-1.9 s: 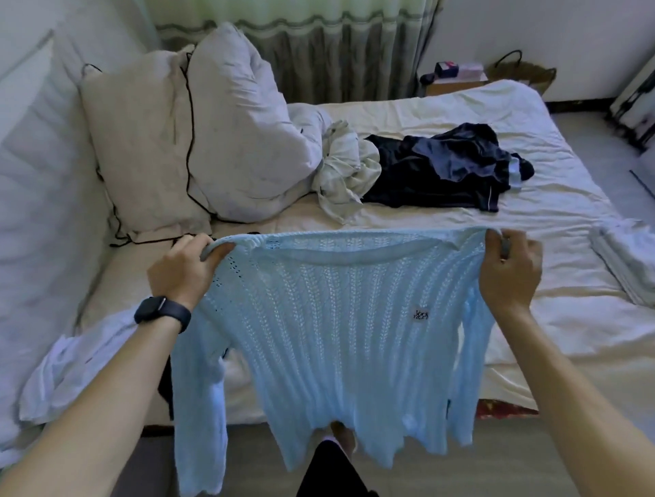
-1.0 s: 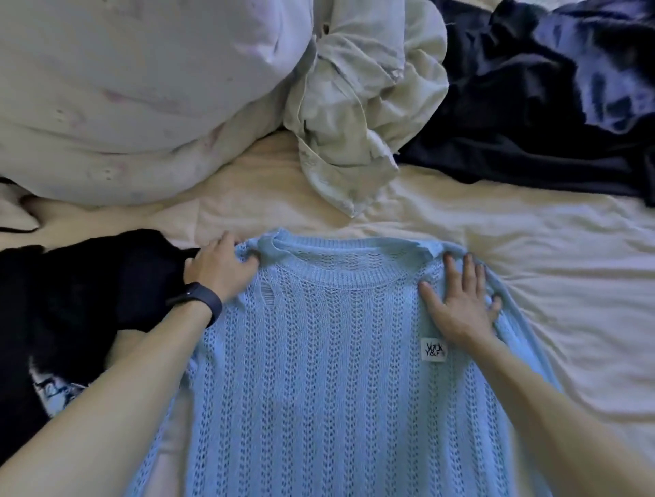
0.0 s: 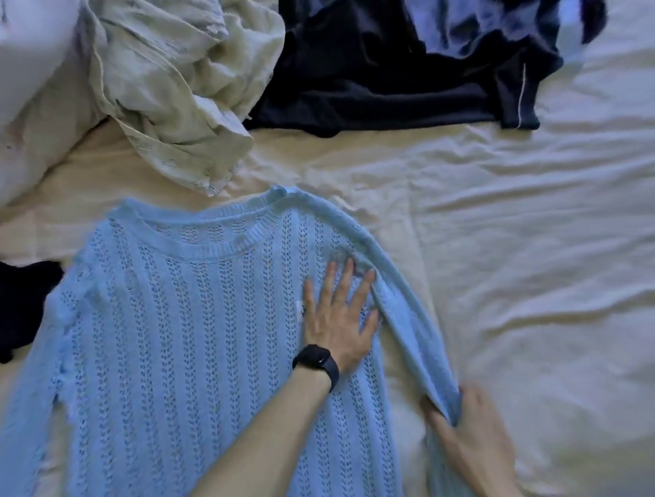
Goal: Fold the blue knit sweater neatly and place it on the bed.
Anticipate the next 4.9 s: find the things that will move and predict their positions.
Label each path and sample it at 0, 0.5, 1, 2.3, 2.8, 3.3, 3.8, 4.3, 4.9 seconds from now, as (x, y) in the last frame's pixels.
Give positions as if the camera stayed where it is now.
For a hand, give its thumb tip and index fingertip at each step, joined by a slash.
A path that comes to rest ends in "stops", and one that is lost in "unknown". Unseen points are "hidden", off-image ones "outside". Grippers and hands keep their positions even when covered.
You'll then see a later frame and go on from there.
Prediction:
light blue knit sweater: (225, 400) (282, 393) (322, 392) (410, 301) (412, 276) (435, 267) (413, 322) (276, 364) (250, 395)
left hand: (374, 310)/(367, 268) (382, 297)/(372, 256) (394, 249)/(393, 238) (542, 201)/(531, 203) (551, 237)/(541, 210) (559, 249)/(566, 207) (508, 248)/(504, 212) (374, 210)/(368, 181) (310, 299)/(296, 265)
right hand: (423, 414)/(449, 405) (599, 232)/(599, 209) (594, 263)/(591, 271) (624, 230)/(648, 238) (619, 225)/(625, 227) (648, 204)/(637, 212) (566, 234)/(582, 217) (462, 253)/(481, 224) (346, 231)/(353, 195)

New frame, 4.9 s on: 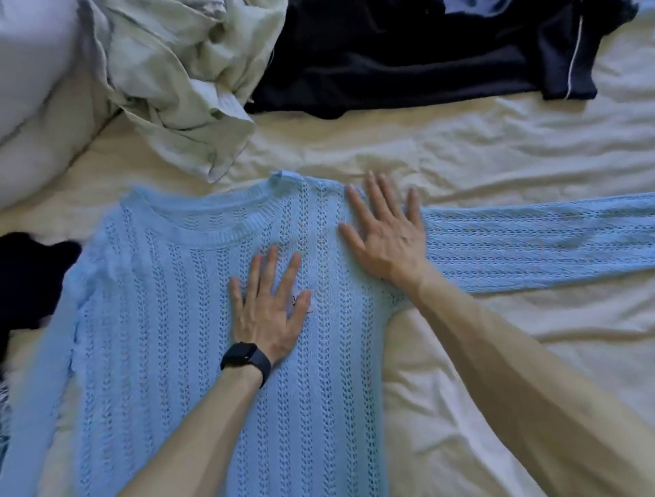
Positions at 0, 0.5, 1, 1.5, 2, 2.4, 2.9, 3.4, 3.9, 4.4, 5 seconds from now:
light blue knit sweater: (230, 384) (218, 399) (191, 392) (156, 409) (30, 455) (64, 435) (81, 425) (101, 406) (48, 413) outside outside
left hand: (303, 292)/(291, 255) (151, 368)/(154, 329) (42, 470)/(24, 436) outside outside outside (18, 345)/(28, 342) outside outside outside outside
right hand: (345, 221)/(356, 182) (227, 326)/(243, 283) (94, 350)/(118, 305) (90, 352)/(117, 306) (17, 326)/(14, 290) (47, 320)/(54, 311) (0, 289)/(12, 290) (15, 256)/(34, 256) (21, 259)/(35, 247) outside outside

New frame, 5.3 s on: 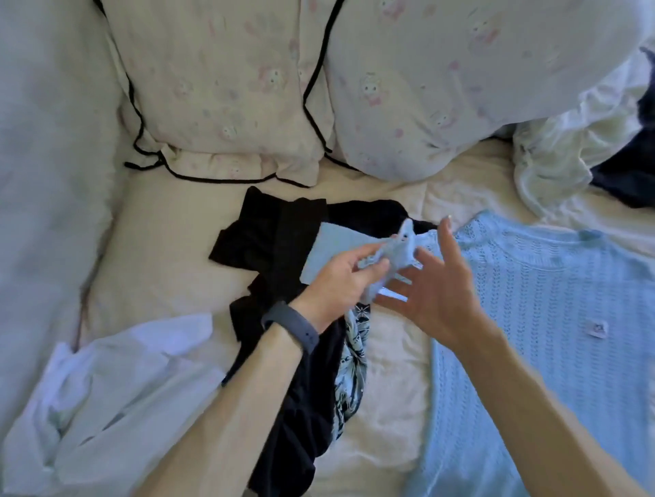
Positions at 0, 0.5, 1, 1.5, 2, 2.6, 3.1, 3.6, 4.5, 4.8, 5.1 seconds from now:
light blue knit sweater: (537, 364) (580, 385) (551, 362) (549, 362) (576, 359) (556, 356) (555, 350) (551, 348) (543, 354) (541, 355) (558, 352)
left hand: (385, 260)/(399, 250) (497, 333)/(486, 305) (461, 285)/(432, 275) (463, 295)/(448, 284) (456, 328)/(451, 313) (443, 326)/(437, 310) (463, 292)/(445, 282) (451, 321)/(444, 312) (425, 302)/(423, 319) (425, 301)/(424, 317) (462, 289)/(444, 264)
right hand: (428, 222)/(379, 251) outside outside outside (476, 250)/(480, 247) (464, 243)/(467, 248) (454, 236)/(460, 241) (439, 238)/(457, 240) (426, 233)/(432, 233) (427, 225)/(436, 230) (501, 240)/(496, 232)

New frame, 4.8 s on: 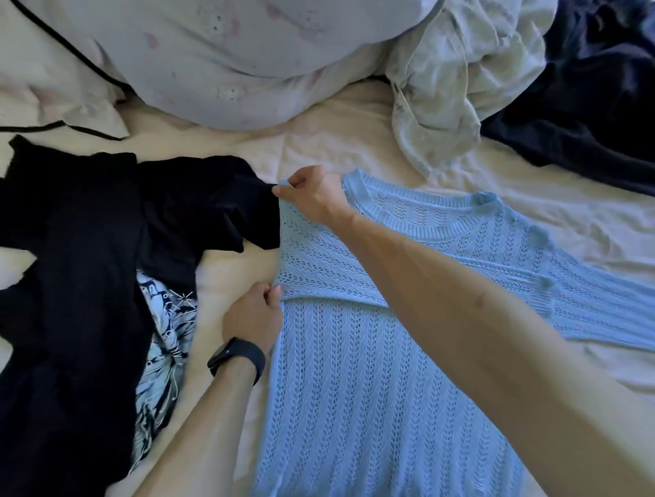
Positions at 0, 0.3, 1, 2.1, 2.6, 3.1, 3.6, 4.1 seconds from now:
light blue knit sweater: (404, 343) (409, 340) (407, 346) (618, 389) outside (494, 377) (396, 360) (407, 359)
left hand: (274, 282)/(272, 301) (306, 266)/(287, 235) (358, 291)/(356, 250) outside outside (495, 288)/(507, 286) (276, 281)/(243, 266) (290, 280)/(282, 274)
right hand: (276, 187)/(298, 195) (359, 203)/(357, 194) (430, 307)/(456, 277) outside outside (575, 329)/(535, 331) (490, 308)/(479, 313) (521, 320)/(517, 324)

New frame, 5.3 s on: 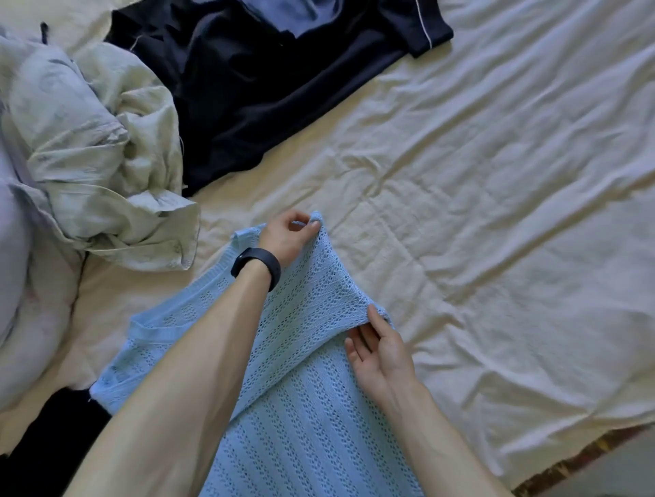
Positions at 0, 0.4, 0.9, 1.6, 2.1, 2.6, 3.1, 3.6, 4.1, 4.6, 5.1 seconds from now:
light blue knit sweater: (292, 395) (277, 421) (284, 415) (279, 416) (256, 431) (228, 451) (209, 458) (244, 434) (271, 415) (277, 407) (272, 406)
left hand: (321, 220)/(315, 224) (284, 328)/(258, 298) (177, 432)/(156, 410) (143, 439)/(137, 443) (139, 458)/(133, 470) (137, 451)/(130, 448) (107, 438)/(110, 450) (143, 452)/(117, 450) (150, 397)/(143, 390) (125, 402)/(124, 379) (203, 408)/(169, 380)
right hand: (358, 308)/(356, 307) (294, 339)/(299, 343) (284, 316)/(300, 267) (223, 362)/(205, 337) (145, 419)/(149, 406) (106, 413)/(104, 420) (96, 407)/(78, 417) (158, 408)/(174, 379) (260, 299)/(269, 290) (269, 289)/(281, 274) (265, 358)/(268, 297)

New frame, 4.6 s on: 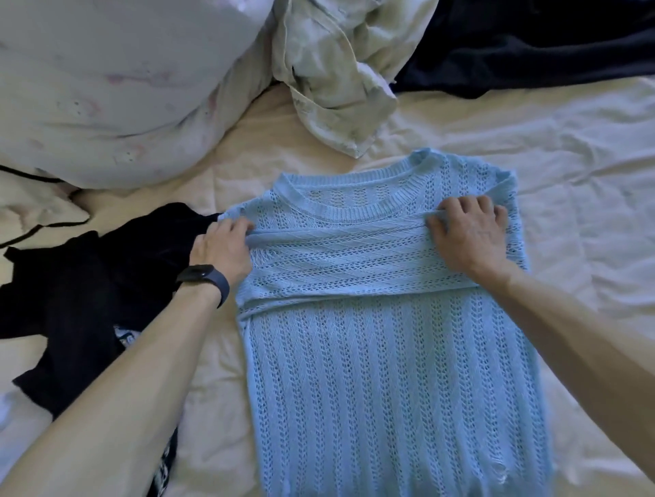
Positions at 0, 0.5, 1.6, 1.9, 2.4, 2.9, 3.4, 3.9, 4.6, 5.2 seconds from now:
light blue knit sweater: (387, 323) (386, 319) (380, 331) (386, 350) (393, 365) (389, 350) (388, 341) (425, 462) (404, 392) (383, 287)
left hand: (242, 245)/(247, 225) (315, 289)/(293, 248) outside outside outside (251, 409)/(246, 417) outside outside (208, 393)/(207, 407) (245, 219)/(243, 217)
right hand: (433, 216)/(445, 210) (398, 274)/(425, 223) (502, 495)/(509, 486) outside outside (552, 373)/(551, 389) (546, 496)/(546, 491) outside (609, 365)/(628, 373) (503, 187)/(511, 186)

